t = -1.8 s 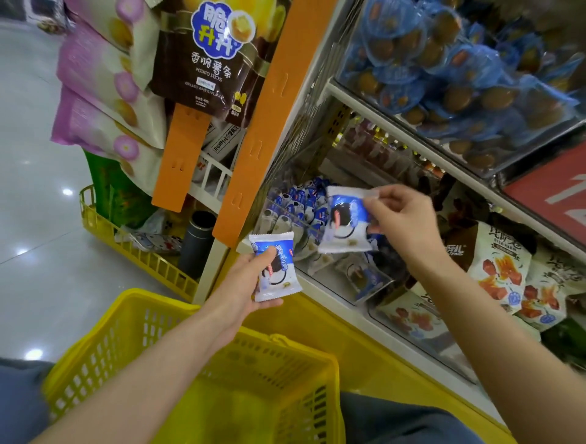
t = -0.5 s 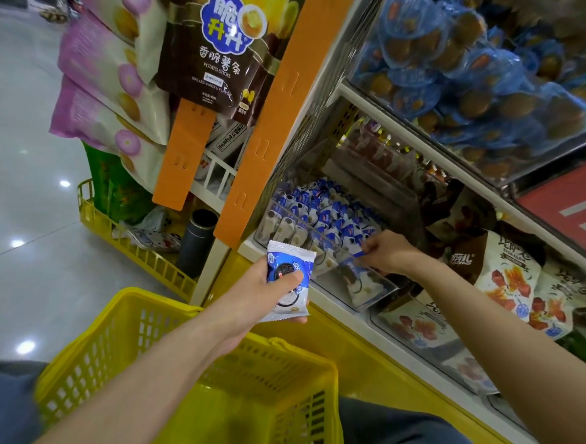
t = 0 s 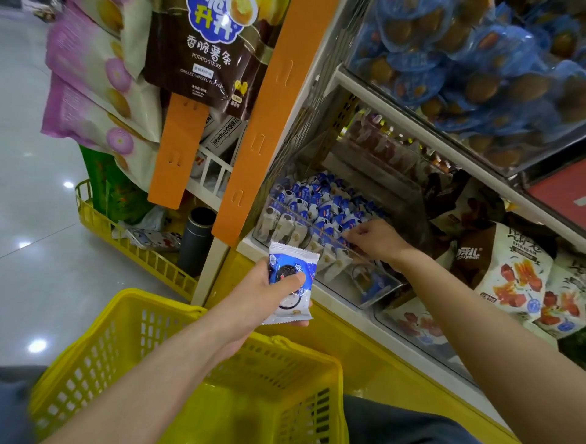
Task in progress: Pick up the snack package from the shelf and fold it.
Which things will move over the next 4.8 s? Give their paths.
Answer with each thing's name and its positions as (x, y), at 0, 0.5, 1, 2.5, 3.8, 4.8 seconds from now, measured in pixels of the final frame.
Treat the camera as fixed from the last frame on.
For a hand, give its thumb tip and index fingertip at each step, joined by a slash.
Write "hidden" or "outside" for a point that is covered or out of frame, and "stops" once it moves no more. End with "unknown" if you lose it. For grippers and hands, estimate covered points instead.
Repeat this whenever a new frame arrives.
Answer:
blue and white Oreo packet: (342, 256) (348, 266) stops
blue and white Oreo packet: (290, 283) (287, 296) (272, 328) (267, 331) (280, 306) (267, 310)
left hand: (306, 274)/(304, 262) (297, 287)/(299, 273) (276, 287)/(280, 297) (272, 296)/(276, 304) (268, 300)/(271, 290) (265, 305)/(280, 272)
right hand: (341, 230)/(345, 245) (302, 271)/(294, 275) (280, 302)/(281, 299) (279, 303)/(279, 306) (292, 298)/(281, 296) (272, 310)/(272, 302)

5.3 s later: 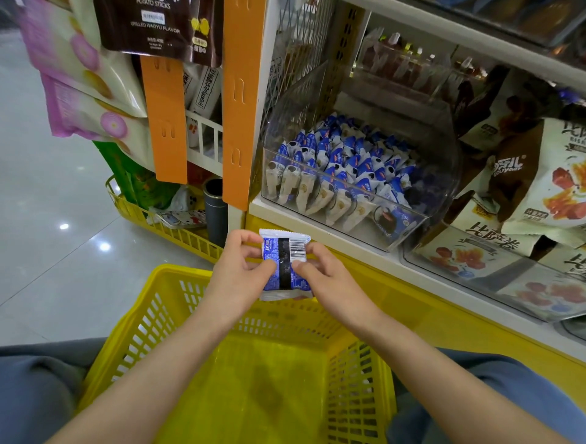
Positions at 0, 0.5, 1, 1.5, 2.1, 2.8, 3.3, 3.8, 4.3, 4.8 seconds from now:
blue and white Oreo packet: (286, 265) (296, 269) (294, 248) (295, 252) (294, 251) (295, 265) (289, 263) (295, 262) (304, 251) (306, 227)
left hand: (272, 259)/(265, 239) (293, 263)/(303, 229) (283, 257)/(286, 234) (292, 270)/(286, 252) (292, 262)/(295, 235) (284, 264)/(292, 235) (277, 253)/(276, 253) (303, 253)/(310, 256) (307, 247)/(313, 244) (304, 223)/(311, 223)
right hand: (290, 261)/(285, 252) (300, 248)/(295, 249) (302, 259)/(297, 230) (295, 262)/(300, 238) (298, 259)/(299, 236) (288, 269)/(296, 240) (280, 268)/(291, 236) (280, 275)/(310, 222) (304, 255)/(311, 232) (387, 167)/(385, 163)

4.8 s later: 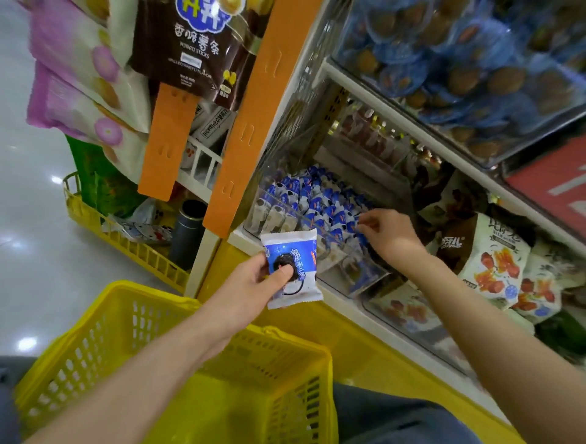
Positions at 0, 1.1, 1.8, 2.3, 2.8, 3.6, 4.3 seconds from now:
blue and white Oreo packet: (291, 267) (252, 242) (292, 281) (371, 231) (365, 252) (345, 255) (344, 261)
blue and white Oreo packet: (360, 271) (304, 257) (290, 327) (271, 268) (271, 264) (277, 273) (279, 297)
left hand: (289, 263)/(296, 264) (248, 233)/(264, 231) (289, 273)/(292, 271) (275, 254)/(274, 247) (274, 253)/(268, 241) (277, 261)/(274, 252) (282, 279)/(283, 269)
right hand: (359, 224)/(358, 219) (329, 229)/(334, 234) (299, 253)/(296, 258) (368, 215)/(380, 215) (356, 242)/(360, 236) (337, 236)/(341, 238) (290, 269)/(284, 284)

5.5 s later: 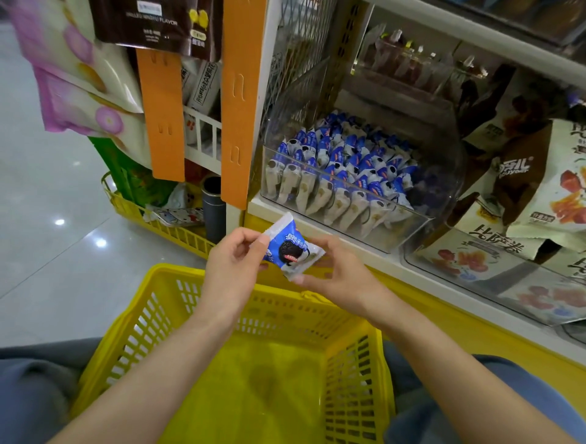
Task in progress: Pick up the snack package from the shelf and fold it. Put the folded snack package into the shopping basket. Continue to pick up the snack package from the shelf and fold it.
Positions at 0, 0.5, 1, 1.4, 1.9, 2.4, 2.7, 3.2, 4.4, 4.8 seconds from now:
blue and white Oreo packet: (291, 248) (299, 277) (301, 274) (297, 293) (313, 350) (295, 387) (289, 403) (276, 402) stops
left hand: (264, 233)/(272, 242) (284, 240)/(290, 244) (295, 248)/(292, 258) (294, 269)/(299, 270) (309, 333)/(315, 334) (288, 380)/(285, 377) (285, 397)/(281, 390) (290, 352)/(287, 336) (302, 176)/(313, 150) (292, 175)/(303, 153)
right hand: (291, 277)/(298, 244) (297, 239)/(288, 245) (305, 239)/(300, 246) (293, 257)/(298, 265) (327, 318)/(322, 321) (381, 339)/(379, 323) (381, 339)/(380, 322) (383, 339)/(379, 322) (322, 116)/(320, 114) (298, 127)/(302, 134)

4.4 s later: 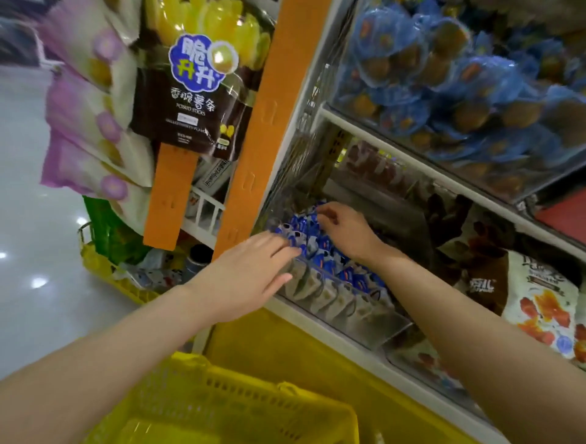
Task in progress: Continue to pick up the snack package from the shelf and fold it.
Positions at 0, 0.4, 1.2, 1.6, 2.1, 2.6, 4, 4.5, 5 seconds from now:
blue and white Oreo packet: hidden hidden (262, 344) (257, 366) (260, 394) (272, 351) (252, 398) (250, 351) (259, 357)
left hand: (297, 270)/(308, 244) (287, 267)/(298, 245) (263, 311)/(274, 321) (266, 355)/(262, 344) (258, 341)/(256, 371) (269, 367)/(258, 345) (254, 349)/(258, 366) (242, 335)/(255, 342) (249, 354)/(253, 327)
right hand: (316, 211)/(314, 207) (291, 212)/(294, 217) (289, 309)/(283, 313) (272, 336)/(266, 342) (261, 356)/(261, 356) (301, 328)/(298, 336) (256, 362)/(257, 361) (252, 378)/(251, 372) (270, 345)/(259, 348)

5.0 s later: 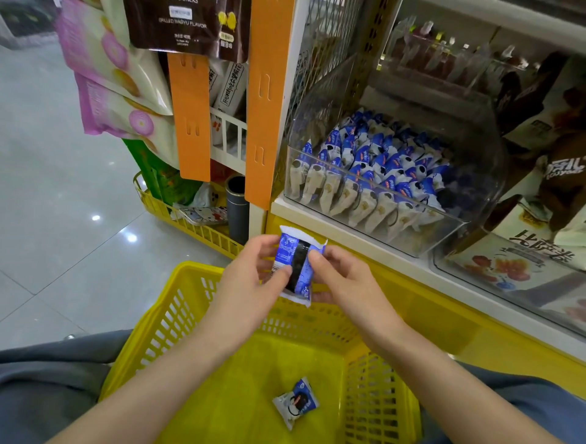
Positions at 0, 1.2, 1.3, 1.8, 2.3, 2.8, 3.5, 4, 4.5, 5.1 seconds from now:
blue and white Oreo packet: (297, 265) (292, 282) (294, 284) (295, 280) (283, 256) (306, 252) (350, 112) (331, 131) (327, 138) (327, 135)
left hand: (287, 263)/(288, 239) (281, 261)/(289, 249) (285, 261)/(291, 250) (286, 262)/(292, 249) (275, 244)/(298, 239) (293, 252)/(300, 234) (335, 155)/(337, 153) (326, 164)/(326, 167) (326, 165)/(328, 168) (308, 179)/(325, 162)
right hand: (307, 254)/(297, 257) (281, 277)/(290, 261) (285, 273)/(291, 261) (292, 270)/(292, 254) (286, 272)/(285, 228) (310, 250)/(309, 236) (359, 96)/(362, 113) (323, 119)/(339, 120) (315, 135)/(326, 130) (334, 134)/(335, 137)

